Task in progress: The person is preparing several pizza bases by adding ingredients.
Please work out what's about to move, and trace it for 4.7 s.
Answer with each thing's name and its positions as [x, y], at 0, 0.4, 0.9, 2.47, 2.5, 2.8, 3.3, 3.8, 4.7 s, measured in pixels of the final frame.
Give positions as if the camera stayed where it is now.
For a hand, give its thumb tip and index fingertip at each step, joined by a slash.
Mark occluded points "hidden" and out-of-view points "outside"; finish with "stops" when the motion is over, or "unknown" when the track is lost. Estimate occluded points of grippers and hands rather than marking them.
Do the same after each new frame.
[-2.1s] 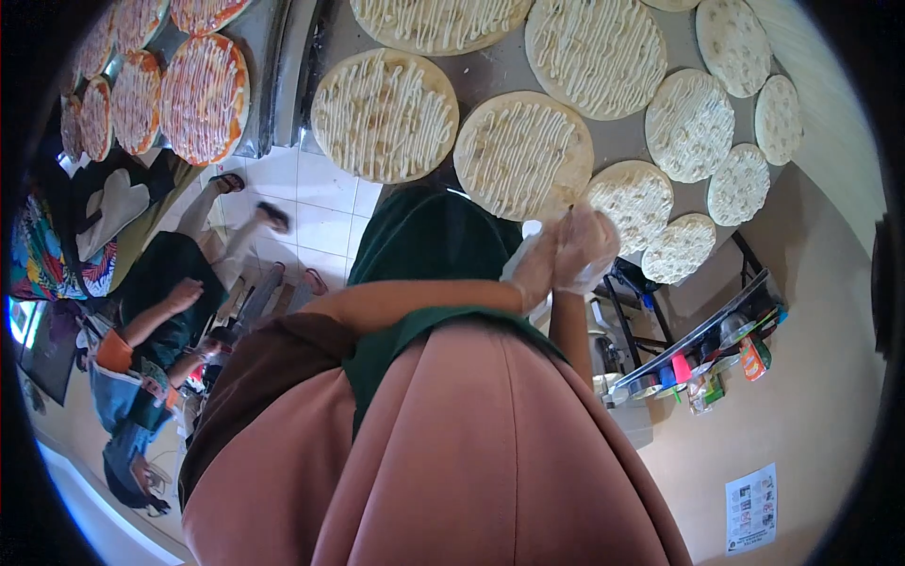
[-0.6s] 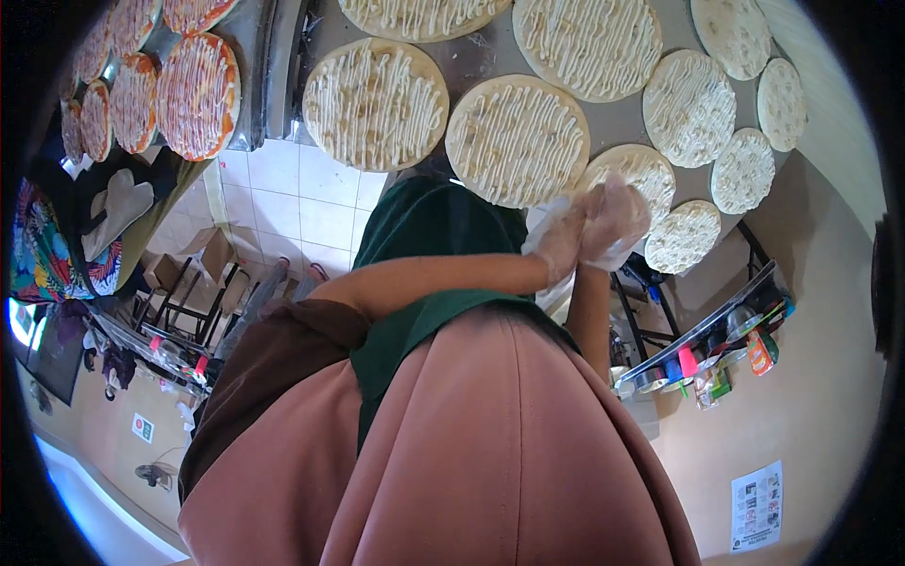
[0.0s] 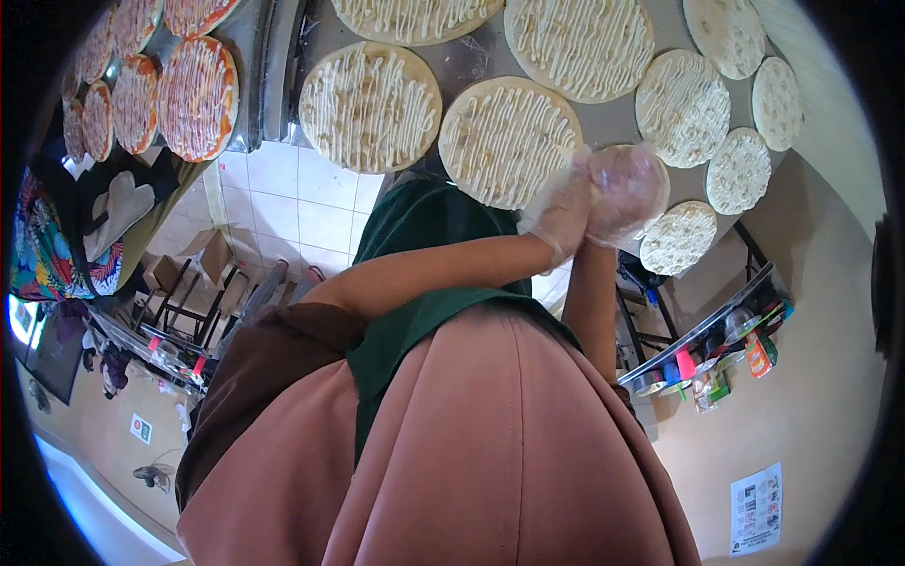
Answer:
clear plastic piping bag of white sauce: [602, 178] [549, 146] [528, 121] [645, 330] [649, 328] [703, 332] [737, 339] [771, 282] [775, 113]
left hand: [578, 170]/[588, 167] [524, 163]/[541, 162] [500, 129]/[530, 131] [662, 327]/[662, 334] [664, 325]/[664, 333] [694, 349]/[679, 346] [711, 350]/[690, 347] [747, 323]/[729, 318] [790, 158]/[785, 150]
right hand: [623, 151]/[620, 169] [544, 114]/[547, 138] [543, 94]/[547, 117] [618, 366]/[620, 360] [619, 365]/[622, 359] [665, 370]/[663, 352] [754, 337]/[753, 321] [778, 266]/[767, 256] [752, 72]/[749, 69]

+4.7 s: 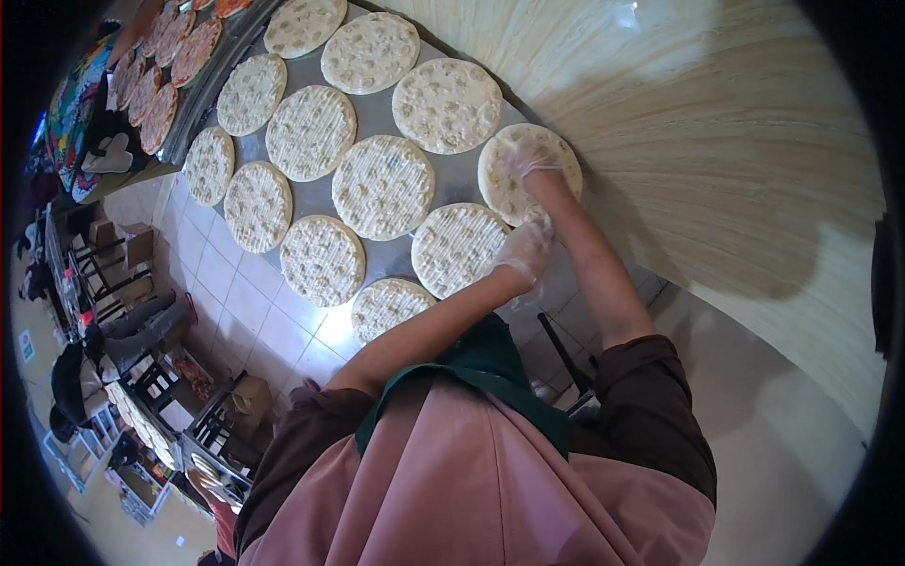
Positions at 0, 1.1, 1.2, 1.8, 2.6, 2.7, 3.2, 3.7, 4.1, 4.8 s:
clear plastic piping bag of white sauce: [534, 191] [557, 197] [553, 216] [546, 225] [545, 252] [549, 251] [563, 237] [582, 237] [575, 242] [571, 234]
left hand: [548, 233]/[549, 230] [580, 228]/[577, 229] [579, 256]/[576, 257] [580, 267]/[573, 271] [581, 294]/[576, 298] [583, 286]/[580, 292] [599, 278]/[589, 283] [607, 277]/[604, 277] [609, 287]/[604, 290] [612, 293]/[605, 294]
right hand: [503, 153]/[518, 157] [531, 153]/[535, 157] [525, 183]/[530, 186] [523, 197]/[530, 202] [525, 228]/[532, 225] [535, 221]/[541, 218] [548, 209]/[555, 210] [559, 200]/[567, 203] [559, 217]/[564, 218] [555, 224]/[561, 226]

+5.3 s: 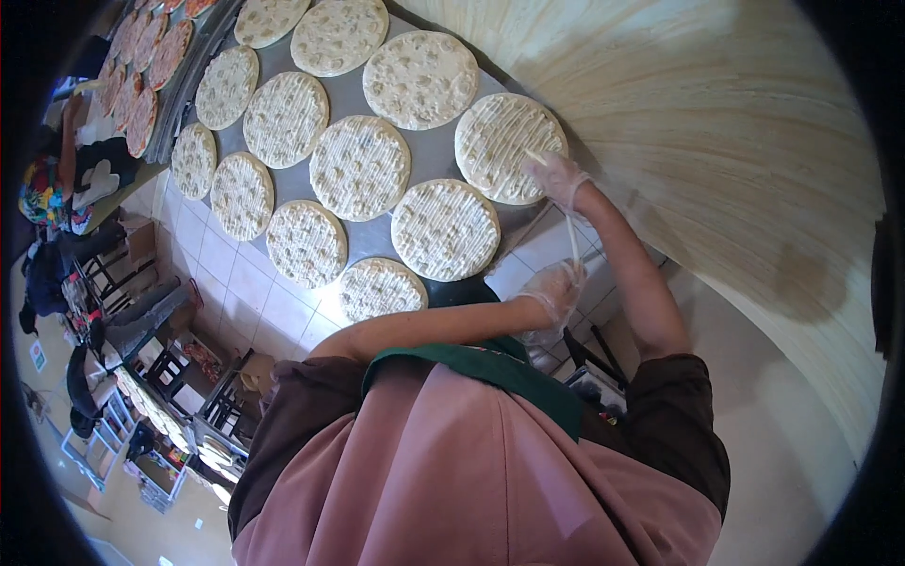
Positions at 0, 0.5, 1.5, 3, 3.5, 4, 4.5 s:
clear plastic piping bag of white sauce: [563, 205] [546, 166] [540, 207] [534, 222] [492, 425] [468, 490] [476, 489]
left hand: [580, 283]/[582, 279] [559, 215]/[564, 209] [580, 256]/[582, 255] [521, 276]/[523, 278] [480, 451]/[483, 437] [470, 509]/[471, 500] [482, 512]/[480, 499]
right hand: [526, 161]/[530, 168] [487, 121]/[498, 120] [504, 181]/[511, 178] [563, 162]/[544, 164] [505, 410]/[510, 392] [472, 482]/[472, 478] [480, 479]/[477, 469]

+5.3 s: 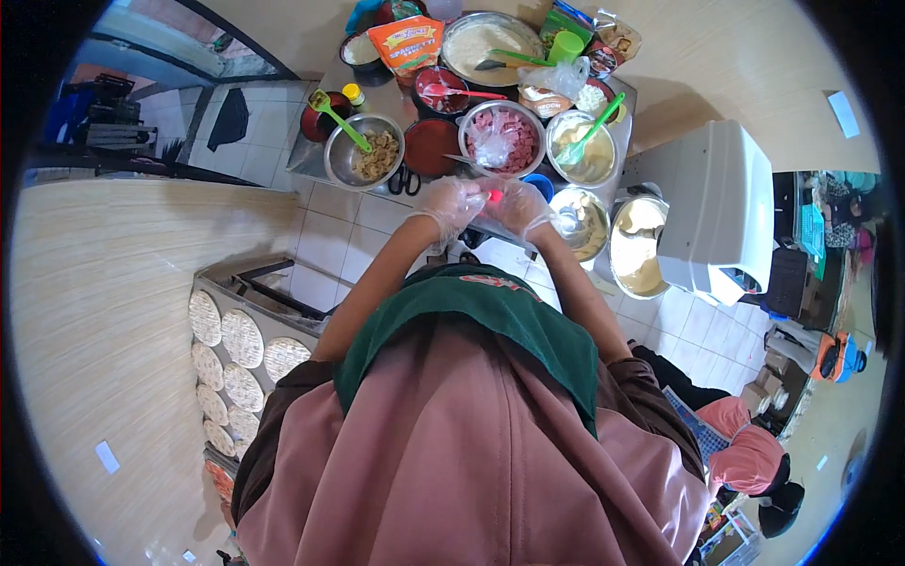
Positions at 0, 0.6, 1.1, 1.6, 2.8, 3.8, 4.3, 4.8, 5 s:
clear plastic piping bag of white sauce: [484, 202] [474, 178] [471, 176] [482, 171] [514, 196] [484, 209] stops
left hand: [483, 199]/[476, 194] [499, 223]/[488, 191] [500, 219]/[488, 217] [475, 182]/[471, 177] [506, 184]/[508, 177] [477, 197]/[480, 192] [452, 197]/[453, 191] [441, 198]/[442, 194] [457, 198]/[451, 190]
right hand: [486, 205]/[480, 184] [502, 159]/[511, 153] [463, 152]/[478, 146] [481, 187]/[487, 180] [470, 232]/[479, 231] [494, 219]/[495, 209] [522, 197]/[531, 196] [519, 210]/[519, 206] [515, 207]/[518, 204]

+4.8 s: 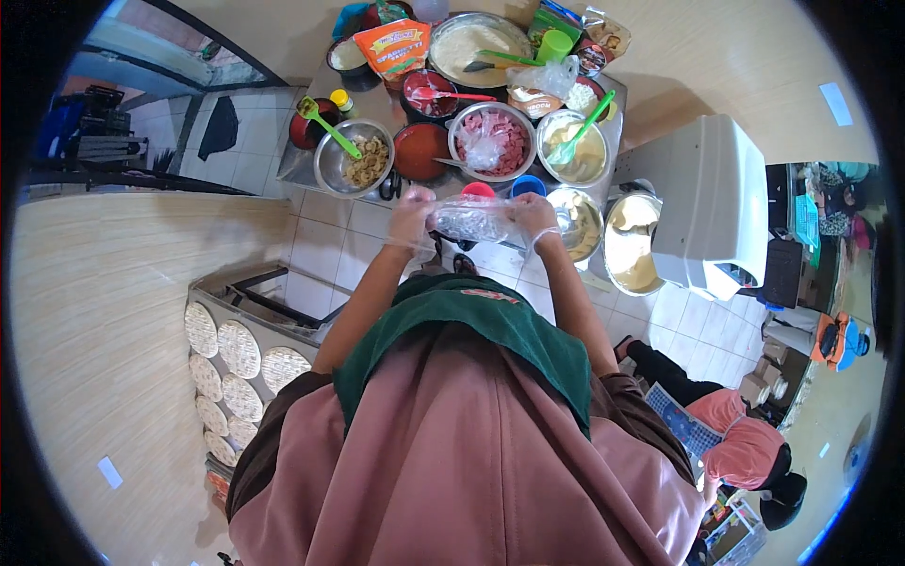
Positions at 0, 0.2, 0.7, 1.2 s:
left hand: [434, 203]/[435, 199] [449, 203]/[443, 194] [474, 228]/[460, 188] [478, 231]/[467, 200]

